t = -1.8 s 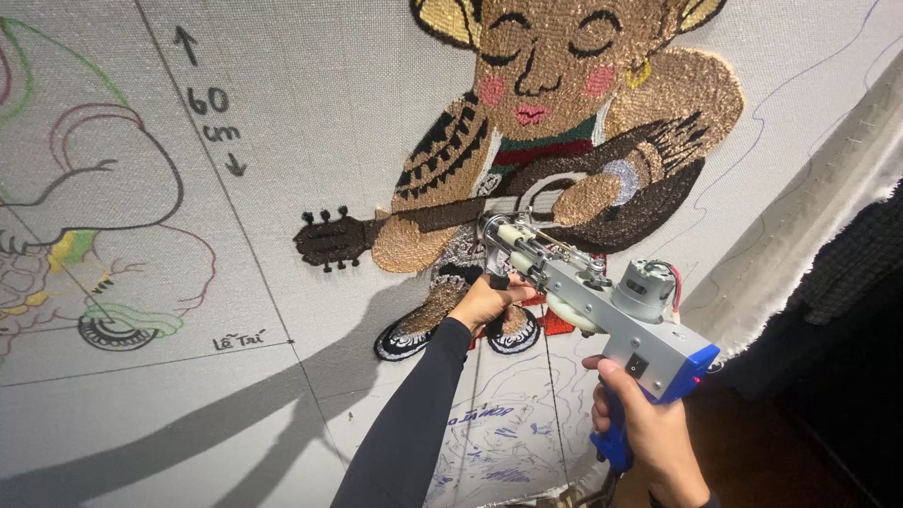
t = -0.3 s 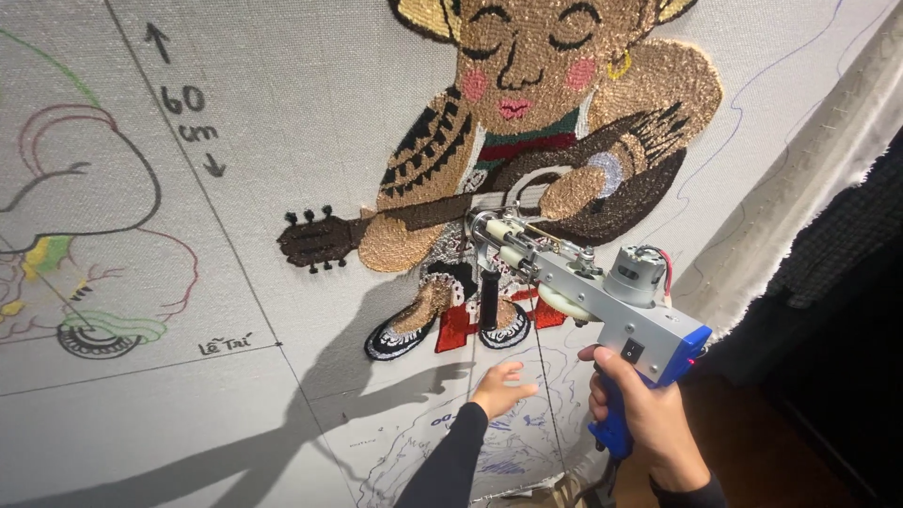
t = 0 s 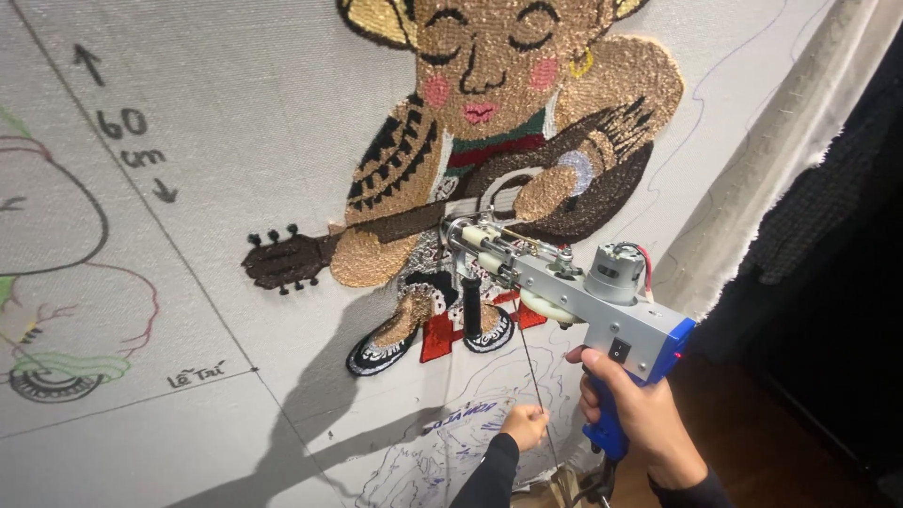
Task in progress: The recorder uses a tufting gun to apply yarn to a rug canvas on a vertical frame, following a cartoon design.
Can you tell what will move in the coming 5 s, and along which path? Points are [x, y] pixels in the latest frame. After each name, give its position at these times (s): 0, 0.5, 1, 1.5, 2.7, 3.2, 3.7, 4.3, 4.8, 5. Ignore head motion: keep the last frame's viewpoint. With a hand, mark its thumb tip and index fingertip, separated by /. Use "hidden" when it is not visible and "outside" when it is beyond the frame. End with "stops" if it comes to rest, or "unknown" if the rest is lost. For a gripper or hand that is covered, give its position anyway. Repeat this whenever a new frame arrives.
grey and blue tufting gun: [581, 301] [578, 297] [570, 289] [574, 291] [566, 303] [554, 303] stops
dark yarn strand: [536, 388] [471, 418] [387, 375] [445, 457] [453, 471] stops
left hand: [549, 415]/[551, 417] [465, 366]/[469, 379] [405, 268]/[394, 241] [475, 392]/[457, 398] [474, 307]/[466, 323] [471, 300]/[463, 295] [466, 310]/[445, 275] [460, 311]/[437, 281] stops
right hand: [589, 355]/[573, 360] [584, 346]/[570, 352] [576, 342]/[562, 350] [579, 343]/[563, 352] [568, 353]/[556, 356] [558, 357]/[555, 361] stops

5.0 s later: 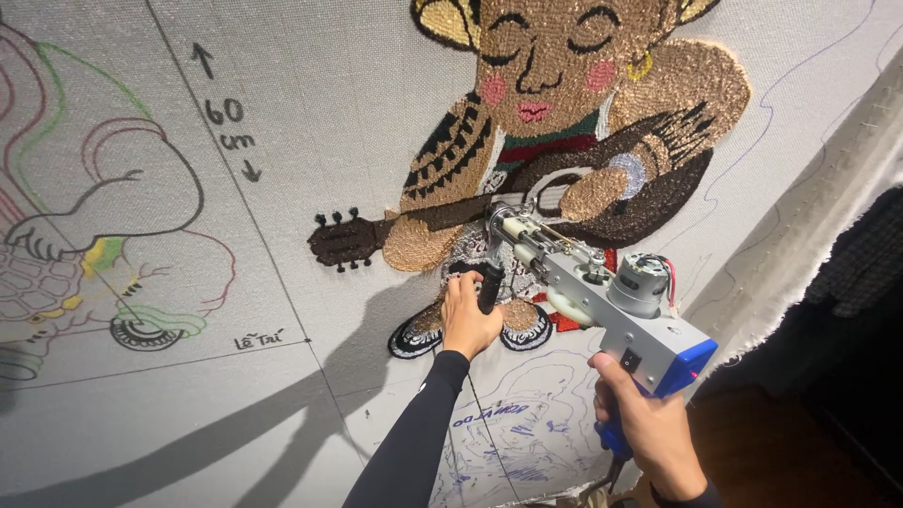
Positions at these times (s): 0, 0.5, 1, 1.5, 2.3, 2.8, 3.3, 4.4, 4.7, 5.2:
grey and blue tufting gun: [601, 310] [602, 312] [601, 313] [600, 311] [599, 304] [602, 303] [603, 303] [640, 332] [670, 359] [584, 377]
left hand: [501, 307]/[479, 278] [493, 307]/[477, 283] [491, 307]/[476, 286] [489, 304]/[474, 284] [489, 299]/[473, 278] [489, 296]/[473, 276] [487, 295]/[472, 274] [514, 311]/[514, 304] [543, 329]/[543, 333] [517, 320]/[515, 341]
right hand: [600, 359]/[598, 365] [601, 362]/[591, 364] [598, 362]/[586, 370] [597, 360]/[588, 368] [597, 355]/[591, 364] [600, 354]/[589, 358] [601, 353]/[594, 362] [657, 394]/[640, 382] [694, 428]/[663, 408] [596, 483]/[603, 420]

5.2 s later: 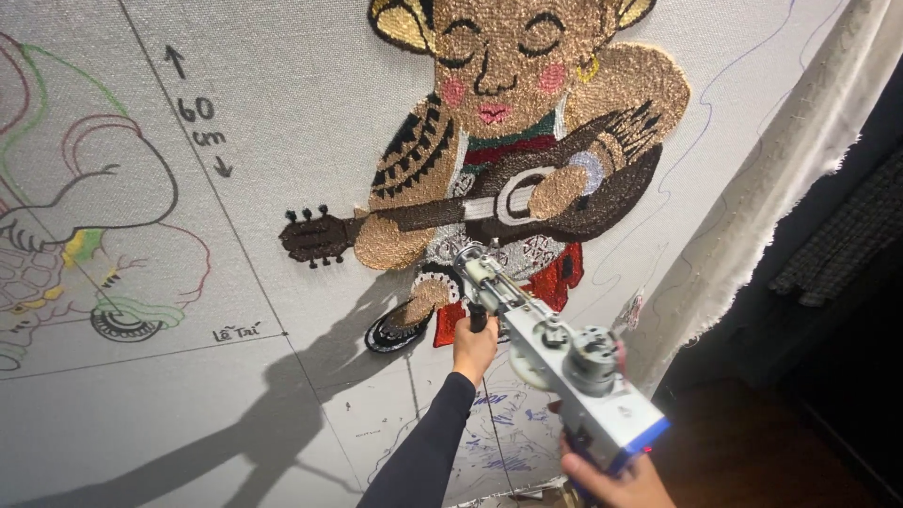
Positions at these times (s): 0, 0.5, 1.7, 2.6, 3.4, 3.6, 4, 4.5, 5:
grey and blue tufting gun: [557, 364] [466, 399] [390, 471] [422, 471] [451, 486] [449, 490] [470, 490] [482, 498] outside
dark yarn strand: [498, 440] hidden [521, 358] [519, 367] [537, 405] [530, 419] [514, 441] [520, 450] [522, 458]
left hand: [496, 314]/[494, 334] [462, 343]/[464, 347] [452, 416]/[455, 433] [446, 487]/outside [470, 406]/[467, 425] [481, 409]/[472, 429] [509, 410]/[509, 393] [523, 419]/[522, 401] [522, 420]/[523, 425]
right hand: [566, 458]/[574, 402] [518, 398]/[501, 367] [472, 213]/[478, 211] [487, 225]/[483, 224] [541, 348]/[523, 342] [538, 371]/[523, 361] [523, 414]/[504, 390] [542, 425]/[520, 393] [572, 412]/[569, 406]

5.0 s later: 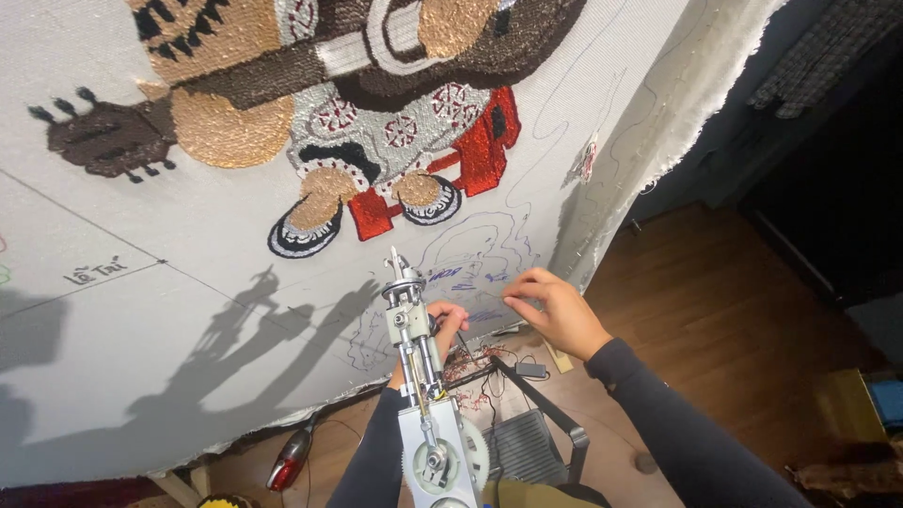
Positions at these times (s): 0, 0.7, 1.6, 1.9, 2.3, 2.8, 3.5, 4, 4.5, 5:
grey and blue tufting gun: [427, 409] [435, 410] [436, 386] [421, 383] [412, 390] [419, 396] [413, 411] [417, 409] [445, 384] [446, 384]
dark yarn strand: [467, 350] [509, 314] [482, 313] [469, 301] [456, 315] hidden hidden hidden [489, 329] [496, 338]
small metal scissors: hidden hidden hidden [489, 435] [489, 435] [493, 444] [506, 357] [497, 324] [517, 313] [532, 300]
left hand: [461, 315]/[465, 318] [494, 306]/[498, 302] [456, 300]/[460, 300] [441, 301]/[445, 300] [435, 310]/[440, 312] [429, 322]/[435, 324] [436, 331]/[440, 332] [444, 314]/[446, 316] [477, 299]/[478, 302] [479, 300]/[480, 305]
right hand: [508, 304]/[507, 297] [507, 288]/[503, 283] [489, 286]/[480, 289] [491, 282]/[482, 283] [511, 392]/[513, 388] [511, 474]/[510, 469] [508, 359]/[506, 366] [517, 350]/[502, 359] [537, 323]/[522, 353] [537, 316]/[533, 333]

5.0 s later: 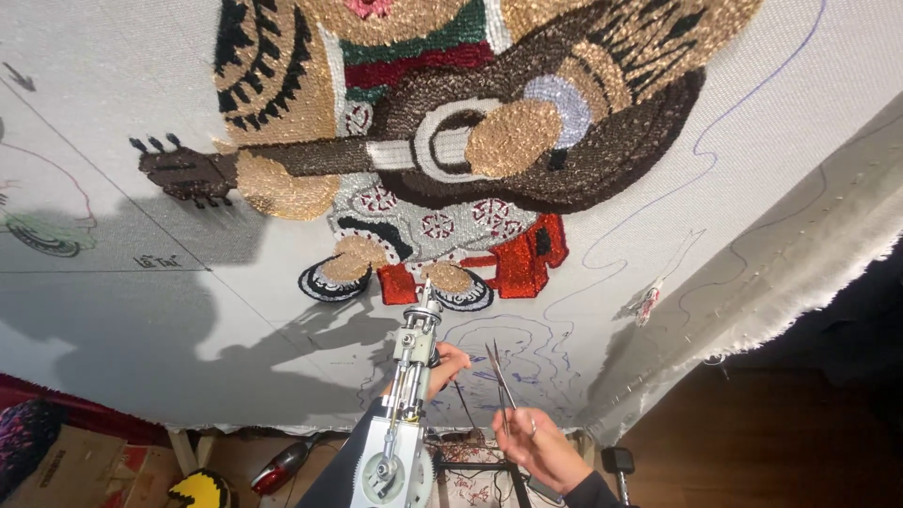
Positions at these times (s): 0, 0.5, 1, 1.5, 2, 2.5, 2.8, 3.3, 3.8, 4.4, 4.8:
grey and blue tufting gun: [398, 426] [404, 412] [419, 407] [422, 414] [429, 421] [435, 419] [445, 413] [457, 408] stops
dark yarn strand: [464, 405] [463, 391] [460, 369] [468, 365] [484, 375] [502, 387] [518, 400] [524, 395] [520, 380] [505, 398] [510, 391]
small metal scissors: [502, 388] [535, 352] [515, 330] [501, 332] [467, 327] [454, 323] [461, 313] [462, 306] stops
left hand: [463, 362]/[465, 366] [458, 351]/[462, 354] [457, 335]/[462, 339] [456, 329]/[463, 335] [466, 341]/[474, 342] [467, 335]/[474, 337] [474, 329]/[481, 330] [478, 325]/[482, 327] [482, 325]/[484, 334] stops
right hand: [513, 402]/[503, 417] [528, 359]/[513, 373] [512, 333]/[500, 340] [511, 325]/[496, 328] [474, 327]/[455, 339] [503, 360]/[496, 368] [516, 373]/[509, 374] [513, 339]/[505, 347] [506, 322]/[494, 323] [494, 322]/[480, 332] [491, 321]/[479, 324]

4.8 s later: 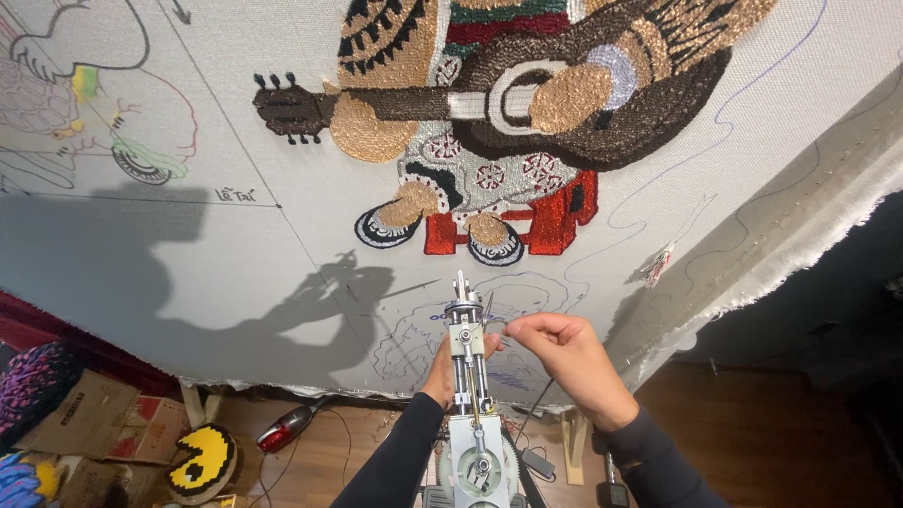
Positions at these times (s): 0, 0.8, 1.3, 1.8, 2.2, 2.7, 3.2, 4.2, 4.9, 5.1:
grey and blue tufting gun: [474, 415] [476, 411] [478, 413] [477, 414] [480, 419] [472, 417] [475, 423] [497, 425] [492, 420] [489, 420]
dark yarn strand: [536, 399] [535, 399] [518, 393] [503, 304] [503, 330] [499, 385] [502, 388] [525, 373] [518, 366] [514, 368]
left hand: [497, 339]/[497, 350] [496, 336]/[496, 347] [473, 329]/[485, 335] [483, 325]/[498, 331] [501, 339]/[509, 323] [458, 328]/[485, 334] [453, 333]/[482, 334] [484, 330]/[505, 332] [482, 330]/[500, 333] [474, 328]/[492, 330]
right hand: [519, 330]/[506, 333] [512, 331]/[499, 337] [482, 331]/[479, 312] [510, 294]/[504, 300] [519, 332]/[513, 339] [658, 246]/[656, 243] [712, 188]/[716, 188] [509, 288]/[491, 281] [503, 293]/[485, 285] [499, 289]/[485, 280]

